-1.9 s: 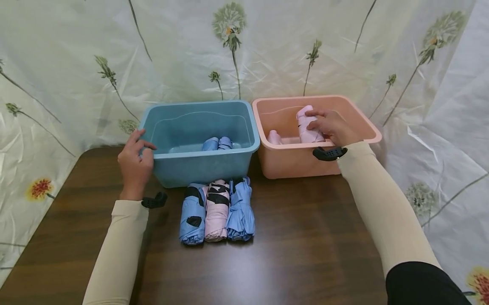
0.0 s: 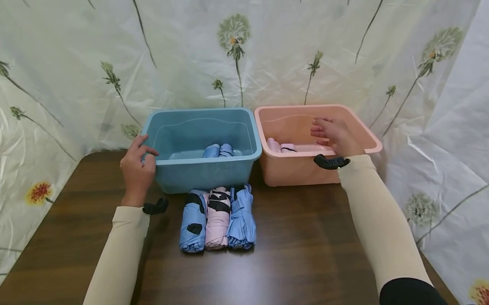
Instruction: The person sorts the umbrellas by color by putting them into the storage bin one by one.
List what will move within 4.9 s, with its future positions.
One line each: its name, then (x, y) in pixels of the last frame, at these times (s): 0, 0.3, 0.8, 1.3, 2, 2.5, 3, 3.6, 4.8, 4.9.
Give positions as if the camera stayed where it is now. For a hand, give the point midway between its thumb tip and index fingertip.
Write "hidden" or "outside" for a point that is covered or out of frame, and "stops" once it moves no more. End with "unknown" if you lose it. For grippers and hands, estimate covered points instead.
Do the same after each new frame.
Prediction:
right hand: (321, 120) (321, 120) (319, 122) (317, 117) (312, 113) (304, 121) (293, 138) (282, 160) (264, 187) (265, 189)

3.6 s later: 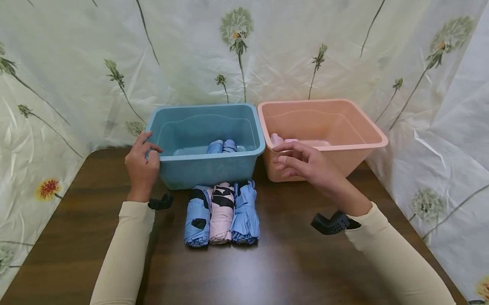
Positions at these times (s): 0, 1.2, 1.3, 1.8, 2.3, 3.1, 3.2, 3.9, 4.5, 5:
right hand: (286, 156) (268, 184) (268, 185) (262, 191) (258, 192) (253, 193) (253, 193) (255, 193) (260, 193) (264, 188)

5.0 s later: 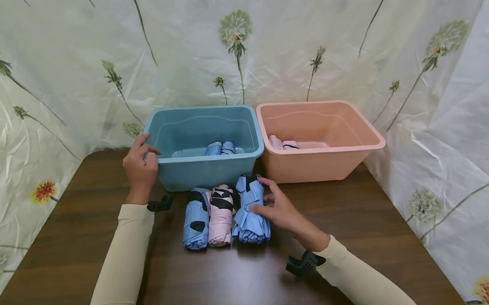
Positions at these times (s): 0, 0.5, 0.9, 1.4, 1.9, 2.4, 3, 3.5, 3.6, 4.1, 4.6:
loosely folded blue umbrella: (251, 209) (251, 203) (253, 199) (254, 194) (255, 182) (252, 168) (244, 153) (242, 143) (242, 140) (238, 130) (233, 125)
right hand: (263, 190) (264, 183) (266, 178) (267, 173) (271, 161) (268, 147) (259, 132) (256, 123) (257, 121) (255, 113) (250, 108)

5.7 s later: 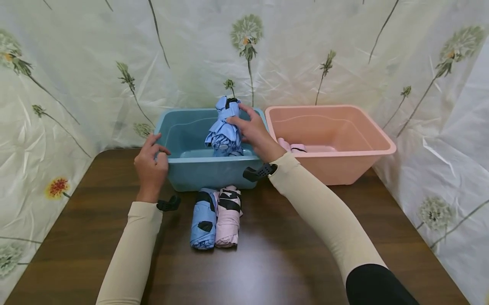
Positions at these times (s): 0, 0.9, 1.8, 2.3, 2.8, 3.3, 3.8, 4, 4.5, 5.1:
loosely folded blue umbrella: (225, 125) (225, 132) (228, 137) (225, 138) (219, 145) stops
right hand: (243, 112) (241, 120) (243, 128) (243, 126) (244, 125) (244, 125) (245, 125) (244, 125) (243, 120) (247, 120)

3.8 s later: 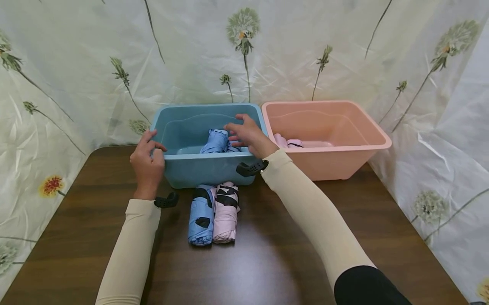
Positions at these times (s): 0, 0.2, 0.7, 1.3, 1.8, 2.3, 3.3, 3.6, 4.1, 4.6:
right hand: (241, 121) (241, 121) (239, 116) (244, 116) (248, 126) (250, 147) (247, 186) (247, 190) (246, 193) (241, 194)

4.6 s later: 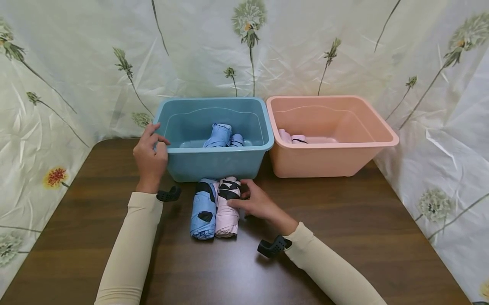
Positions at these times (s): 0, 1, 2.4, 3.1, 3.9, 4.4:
pink and black folded umbrella: (228, 208) (228, 207) (240, 206) (253, 204) (270, 203) (286, 202)
right hand: (245, 190) (242, 191) (254, 190) (267, 187) (285, 186) (301, 184)

